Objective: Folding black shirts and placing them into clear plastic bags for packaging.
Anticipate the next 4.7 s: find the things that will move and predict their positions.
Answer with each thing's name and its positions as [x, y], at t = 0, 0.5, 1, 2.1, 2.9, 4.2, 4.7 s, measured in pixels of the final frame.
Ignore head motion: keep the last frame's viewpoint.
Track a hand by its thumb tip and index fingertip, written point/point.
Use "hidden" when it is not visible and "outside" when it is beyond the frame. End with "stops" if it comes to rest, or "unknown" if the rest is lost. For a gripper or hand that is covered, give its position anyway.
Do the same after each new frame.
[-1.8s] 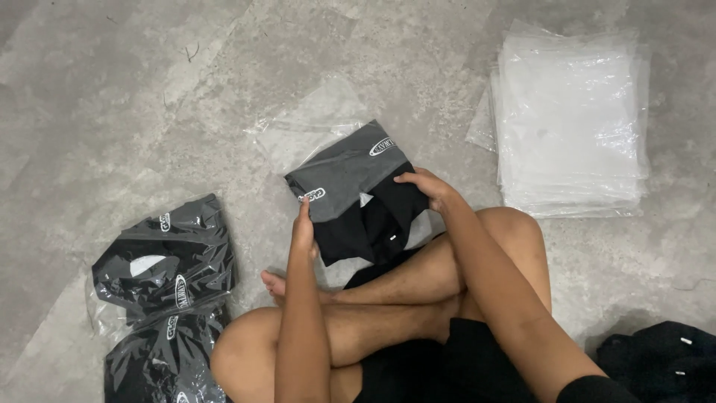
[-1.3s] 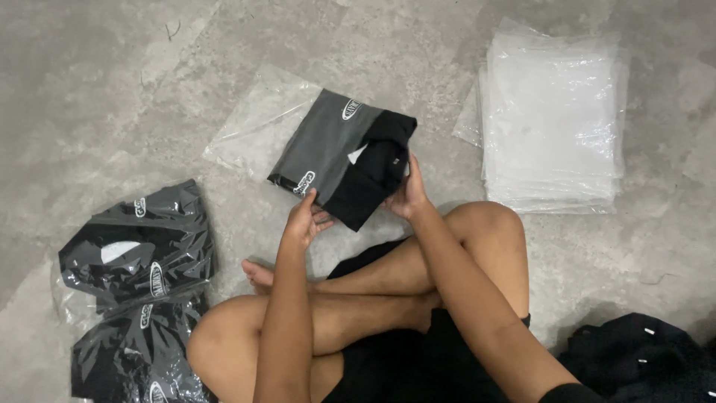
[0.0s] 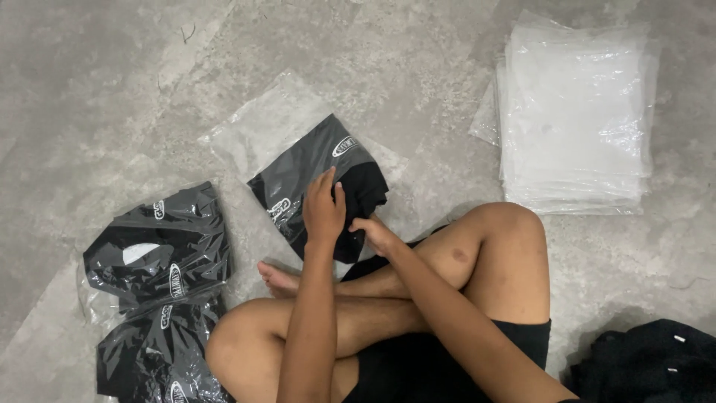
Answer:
folded black shirt with white logos: [320, 186] [313, 192] [305, 195] [352, 164] [339, 172] [329, 177] [360, 156]
clear plastic bag: [289, 151] [283, 156] [283, 166] [326, 136] [323, 149] [313, 161] [351, 144]
left hand: [337, 184]/[333, 167] [352, 183]/[341, 167] [366, 188]/[350, 170] [319, 183]/[312, 190] [359, 182]/[337, 153] [283, 192]/[263, 207] [328, 190]/[333, 193]
right hand: [337, 228]/[347, 203] [342, 204]/[352, 201] [341, 216]/[341, 221] [383, 179]/[372, 182] [344, 199]/[366, 191] [361, 184]/[349, 192] [388, 176]/[373, 176]

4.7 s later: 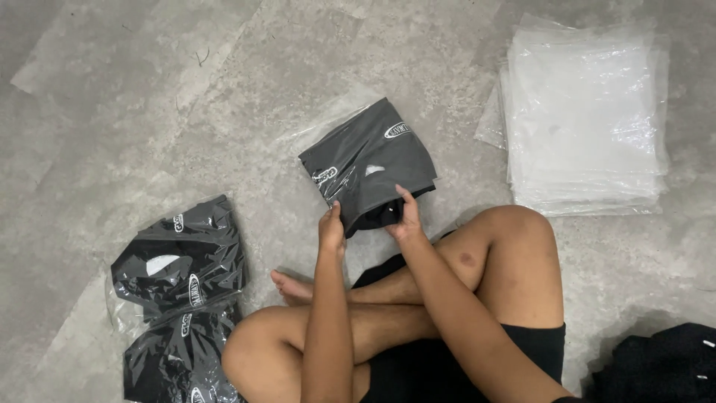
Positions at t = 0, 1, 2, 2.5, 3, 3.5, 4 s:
folded black shirt with white logos: [367, 166] [358, 163] [352, 170] [359, 167] [365, 162] [364, 164] [337, 179]
clear plastic bag: [358, 154] [354, 157] [352, 166] [359, 167] [365, 165] [365, 169] [340, 183]
left hand: [337, 200]/[342, 203] [386, 201]/[356, 166] [311, 204]/[310, 212] [327, 207]/[330, 209] [335, 180]/[342, 195] [331, 188]/[341, 201] [355, 197]/[332, 174]
right hand: [395, 184]/[381, 185] [365, 191]/[369, 185] [380, 187]/[360, 194] [372, 191]/[362, 193] [375, 190]/[367, 191] [372, 195]/[365, 198] [361, 209]/[367, 209]

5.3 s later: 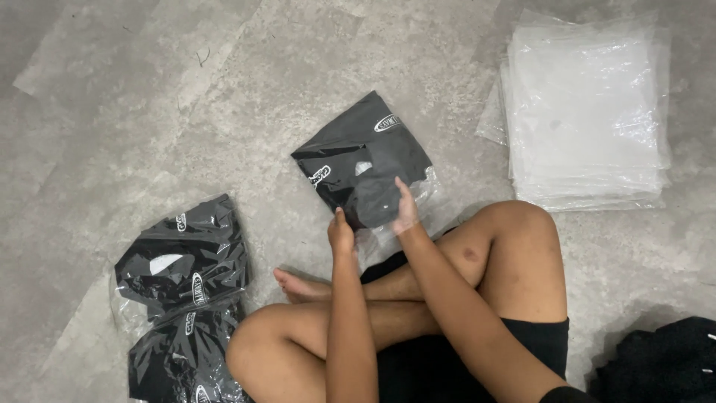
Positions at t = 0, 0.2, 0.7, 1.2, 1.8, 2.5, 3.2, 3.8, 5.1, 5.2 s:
folded black shirt with white logos: [362, 160] [364, 154] [359, 159] [362, 164] [353, 145] [353, 149] [356, 151] [428, 120] [372, 178] [364, 173]
clear plastic bag: [365, 168] [368, 164] [362, 166] [369, 177] [361, 165] [360, 158] [362, 158] [432, 124] [373, 187] [367, 184]
left hand: [339, 205]/[343, 211] [349, 202]/[357, 208] [370, 206]/[334, 186] [338, 221]/[322, 229] [323, 219]/[319, 214] [365, 227]/[353, 198] [360, 222]/[349, 199] [359, 198]/[341, 190] [338, 209]/[323, 212] [327, 210]/[305, 209]
right hand: [391, 176]/[378, 179] [405, 161]/[381, 165] [437, 179]/[474, 163] [428, 176]/[435, 165] [421, 176]/[424, 160] [414, 178]/[417, 166] [399, 175]/[404, 172] [463, 122]/[471, 113] [405, 202]/[424, 196] [400, 196]/[415, 173]

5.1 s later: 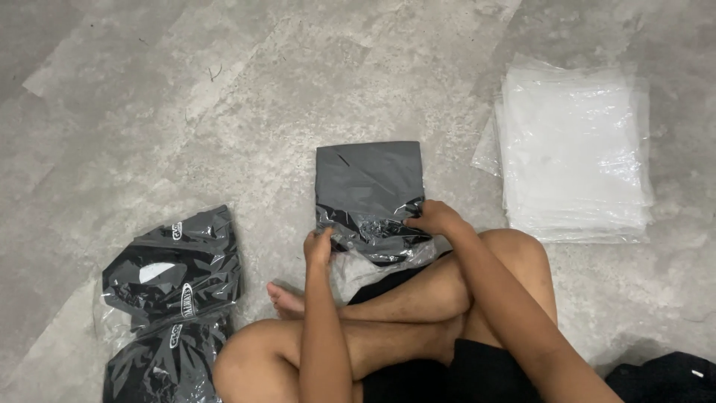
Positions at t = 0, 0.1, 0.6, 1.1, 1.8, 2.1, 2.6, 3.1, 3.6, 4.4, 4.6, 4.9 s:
folded black shirt with white logos: [370, 199] [364, 194] [351, 184] [353, 180] [353, 181] [355, 181] [354, 180] [353, 184] stops
clear plastic bag: [371, 208] [366, 204] [353, 192] [354, 188] [354, 188] [356, 186] [355, 185] [353, 186] stops
left hand: [335, 228]/[320, 229] [324, 228]/[303, 226] [367, 241]/[369, 236] [368, 239]/[370, 237] [367, 249]/[371, 239] [370, 246]/[373, 235] [367, 242]/[370, 240] [362, 245]/[363, 242] [335, 246]/[337, 245] [323, 251]/[326, 251] stops
right hand: [402, 224]/[420, 220] [398, 218]/[413, 197] [385, 245]/[384, 238] [383, 264]/[384, 254] [386, 255]/[384, 252] [381, 249]/[383, 246] [380, 236]/[379, 235] [379, 237]/[382, 234] [378, 234]/[381, 232] [417, 239]/[415, 239] [417, 235]/[412, 235] [406, 231]/[407, 232]

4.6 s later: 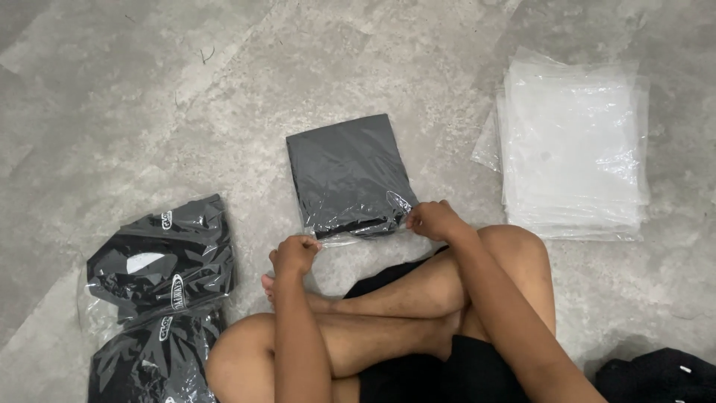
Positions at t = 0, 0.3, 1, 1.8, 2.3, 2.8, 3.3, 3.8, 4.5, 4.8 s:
left hand: [318, 246]/[320, 247] [315, 243]/[320, 244] [315, 242]/[318, 241] [347, 235]/[345, 232] [377, 238]/[374, 224] [373, 237]/[370, 225] [369, 239]/[358, 231] [368, 232]/[364, 232] [353, 238]/[350, 230] [348, 229]/[346, 224]
right hand: [415, 229]/[410, 229] [405, 225]/[406, 226] [412, 219]/[411, 217] [404, 209]/[414, 208] [403, 208]/[405, 199] [390, 224]/[385, 220] [402, 216]/[399, 212] [394, 234]/[387, 218] [395, 221]/[390, 210] [390, 214]/[389, 209]

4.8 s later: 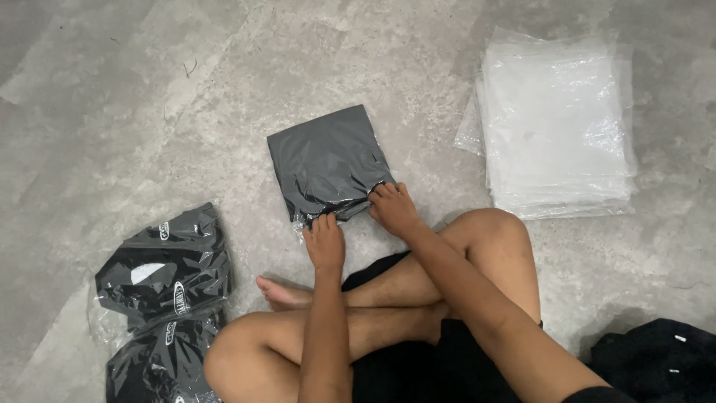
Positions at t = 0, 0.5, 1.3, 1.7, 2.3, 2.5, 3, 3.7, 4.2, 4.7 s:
folded black shirt with white logos: [329, 166] [329, 167] [334, 210] [341, 206] [336, 202] [339, 202] [343, 208] [49, 341] outside outside
clear plastic bag: [329, 168] [329, 168] [334, 209] [341, 205] [336, 200] [339, 200] [343, 207] [44, 339] outside outside
left hand: [334, 224]/[332, 219] [332, 215]/[322, 212] [319, 199]/[317, 196] [308, 172]/[294, 168] [324, 198]/[301, 181] [327, 201]/[303, 188] [315, 220]/[305, 227] [126, 325]/[132, 309] outside outside
right hand: [373, 206]/[372, 202] [371, 192]/[372, 193] [380, 157]/[376, 158] [361, 137]/[361, 132] [357, 179]/[362, 158] [357, 185]/[364, 160] [393, 187]/[408, 179] [233, 209]/[227, 190] [157, 360]/[129, 346] [184, 355]/[173, 334]

